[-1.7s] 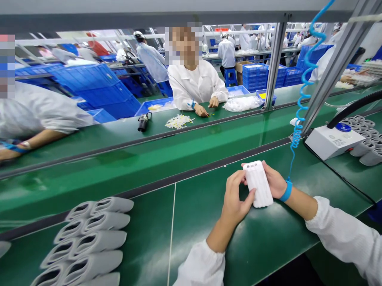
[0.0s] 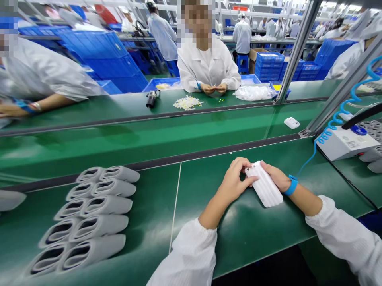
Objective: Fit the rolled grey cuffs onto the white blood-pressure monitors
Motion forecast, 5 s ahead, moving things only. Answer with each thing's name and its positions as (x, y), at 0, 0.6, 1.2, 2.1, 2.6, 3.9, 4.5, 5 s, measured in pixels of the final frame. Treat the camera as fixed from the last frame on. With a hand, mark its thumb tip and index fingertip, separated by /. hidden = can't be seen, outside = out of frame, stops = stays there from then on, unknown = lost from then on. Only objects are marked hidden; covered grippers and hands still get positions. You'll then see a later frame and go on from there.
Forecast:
white power bank with printed label: (264, 184) (270, 187) (268, 187) (265, 184) (252, 187) (253, 186) (265, 170) (288, 163)
left hand: (257, 176)/(252, 169) (257, 178)/(257, 162) (254, 178)/(252, 163) (247, 178)/(245, 167) (243, 167)/(243, 161) (243, 164)/(244, 163) (231, 159)/(241, 155) (235, 148)/(234, 139)
right hand: (256, 160)/(248, 175) (253, 165)/(247, 180) (252, 164)/(247, 181) (264, 173)/(244, 172) (252, 182)/(243, 171) (251, 181)/(243, 170) (264, 165)/(257, 155) (286, 152)/(284, 159)

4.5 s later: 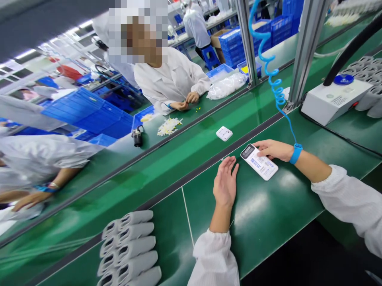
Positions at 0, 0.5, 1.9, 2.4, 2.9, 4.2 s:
white power bank with printed label: (259, 162) (280, 145) stops
white blood-pressure monitor: (224, 133) (224, 133) (249, 174) stops
rolled grey cuff: hidden hidden hidden hidden (189, 252) (252, 210)
rolled grey cuff: hidden hidden hidden hidden (167, 248) (202, 233)
rolled grey cuff: hidden hidden hidden hidden (155, 248) (185, 241)
rolled grey cuff: hidden hidden hidden hidden (142, 245) (170, 242)
rolled grey cuff: hidden hidden hidden hidden (131, 243) (159, 242)
left hand: (218, 168)/(228, 158) (223, 152)/(218, 144) (209, 179)/(202, 169) unknown
right hand: (256, 158)/(247, 150) (275, 135)/(275, 142) (239, 176)/(237, 166) (241, 172)/(236, 162) (242, 169)/(234, 161) (236, 221)/(229, 201)

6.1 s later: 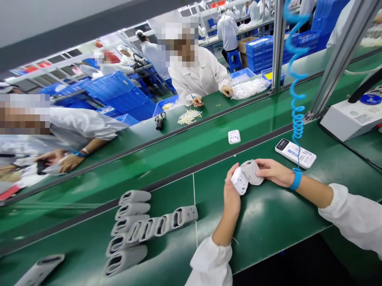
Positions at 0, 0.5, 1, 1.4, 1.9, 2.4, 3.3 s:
white blood-pressure monitor: (239, 180) (240, 183) (241, 183) (240, 182) (243, 174) (244, 174) (250, 179)
rolled grey cuff: (252, 172) (250, 175) (249, 177) (250, 180) (249, 177) (250, 181) (255, 189)
left hand: (224, 178)/(237, 165) (229, 181)/(240, 167) (233, 184)/(238, 168) (234, 177)/(232, 164) (243, 174)/(238, 166) (249, 180)/(248, 172) (255, 188)/(256, 179)
right hand: (254, 175)/(247, 167) (252, 181)/(248, 168) (248, 185)/(248, 172) (245, 186)/(246, 170) (249, 184)/(240, 171) (248, 190)/(239, 172) (254, 187)/(244, 175)

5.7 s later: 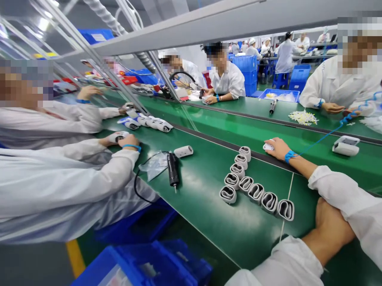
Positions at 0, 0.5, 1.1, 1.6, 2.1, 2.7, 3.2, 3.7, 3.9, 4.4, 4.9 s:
white blood-pressure monitor: (269, 147) (344, 187) outside outside outside outside outside outside outside outside outside
rolled grey cuff: (286, 210) (286, 210) (273, 204) (286, 197) (374, 198) outside (375, 213) (363, 212) (361, 213) stops
left hand: (361, 208)/(358, 189) (328, 181)/(318, 172) (356, 195)/(344, 187) (362, 204)/(348, 191) (331, 184)/(327, 179) (347, 197)/(341, 187) (335, 189)/(335, 182) (347, 197)/(338, 183) (351, 203)/(340, 185) (351, 205)/(340, 187) (362, 213)/(341, 187)
right hand: (267, 150)/(266, 142) (336, 189)/(331, 172) (272, 211)/(269, 202) (285, 198)/(281, 195) outside outside outside/(374, 195) (381, 225)/(361, 204) (376, 228)/(358, 205) (378, 230)/(359, 206) (372, 229)/(360, 208)

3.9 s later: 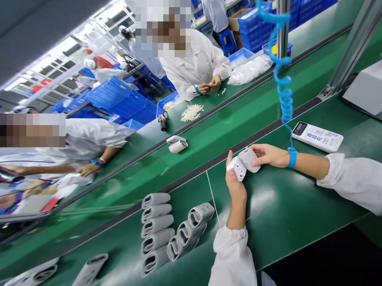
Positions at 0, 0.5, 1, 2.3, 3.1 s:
white blood-pressure monitor: (238, 168) (239, 168) (240, 168) (239, 161) (240, 167)
rolled grey cuff: (249, 159) (250, 161) (249, 162) (243, 166) (244, 174)
left hand: (228, 168)/(230, 152) (229, 169)/(232, 152) (234, 170)/(231, 153) (242, 164)/(237, 161) (249, 176)/(241, 163)
right hand: (251, 167)/(244, 156) (252, 168)/(244, 157) (249, 171)/(245, 158) (253, 169)/(234, 165) (248, 167)/(235, 160)

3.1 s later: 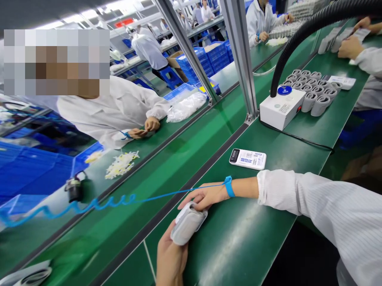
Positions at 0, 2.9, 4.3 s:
white blood-pressure monitor: (184, 219) (145, 161) (129, 178)
rolled grey cuff: (191, 226) (151, 168) (136, 184)
left hand: (196, 226)/(188, 211) (184, 210)/(182, 210) (184, 202)/(179, 202)
right hand: (192, 217)/(177, 213) (151, 169)/(141, 158) (175, 188)/(172, 189)

